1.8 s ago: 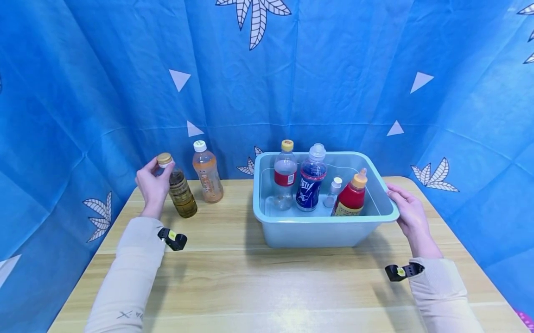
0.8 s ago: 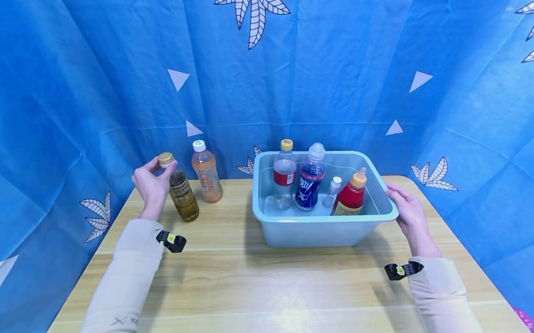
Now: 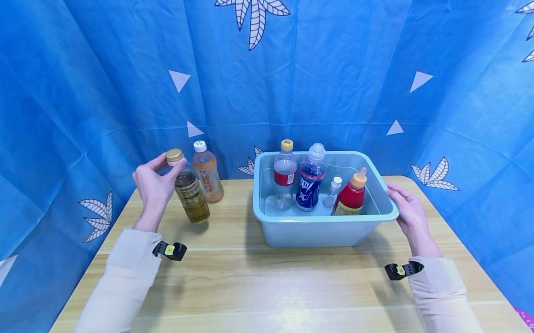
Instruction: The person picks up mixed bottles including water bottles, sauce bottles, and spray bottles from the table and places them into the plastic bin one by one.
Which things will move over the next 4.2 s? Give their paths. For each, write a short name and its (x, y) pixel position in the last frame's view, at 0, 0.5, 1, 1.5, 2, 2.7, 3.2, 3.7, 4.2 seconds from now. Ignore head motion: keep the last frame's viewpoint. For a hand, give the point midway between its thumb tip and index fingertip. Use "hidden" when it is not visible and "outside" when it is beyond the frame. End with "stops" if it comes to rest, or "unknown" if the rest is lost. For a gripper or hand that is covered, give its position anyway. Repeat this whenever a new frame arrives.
gold-capped bottle of amber liquid: (189, 190) (198, 188) (205, 180) (218, 169) (235, 158) (262, 151) (280, 158) (293, 169) (303, 180)
left hand: (173, 153) (183, 148) (191, 137) (206, 122) (223, 111) (255, 104) (276, 114) (295, 130) (306, 144)

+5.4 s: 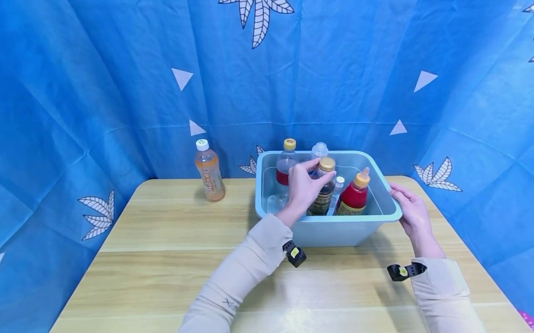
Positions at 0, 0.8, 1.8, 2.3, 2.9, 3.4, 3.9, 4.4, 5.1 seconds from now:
left hand: (326, 163) (327, 169) (330, 173) (329, 173) (328, 174) (323, 177) (310, 176) (289, 172) (251, 173)

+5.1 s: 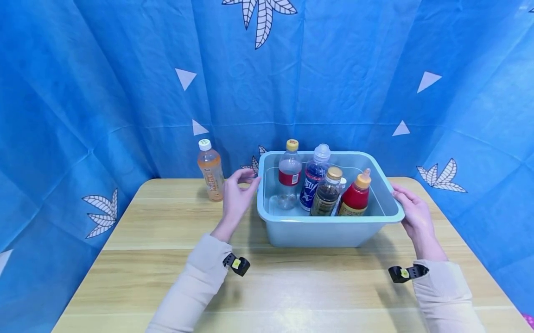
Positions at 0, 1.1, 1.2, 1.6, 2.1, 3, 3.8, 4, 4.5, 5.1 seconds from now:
white-capped bottle with orange label: (211, 171) (211, 171) (211, 171) (211, 171) (211, 171) (212, 172) (212, 175) (215, 176) (222, 173) (227, 167)
left hand: (253, 174) (211, 160) (209, 158) (201, 148) (198, 142) (202, 142) (202, 142) (205, 142) (211, 139) (218, 132)

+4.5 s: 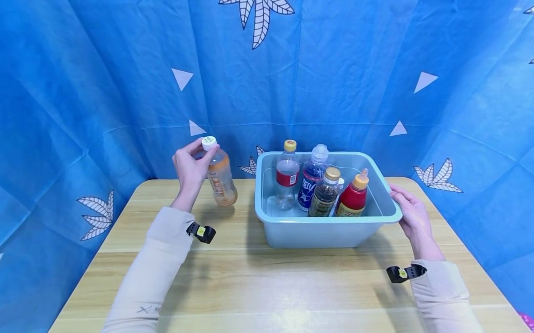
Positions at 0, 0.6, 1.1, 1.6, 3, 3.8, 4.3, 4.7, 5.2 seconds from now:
white-capped bottle with orange label: (219, 174) (225, 169) (230, 158) (244, 150) (284, 180) (288, 192) (288, 195) stops
left hand: (208, 140) (216, 133) (223, 123) (237, 114) (282, 148) (288, 163) (290, 168) (291, 171) (291, 175)

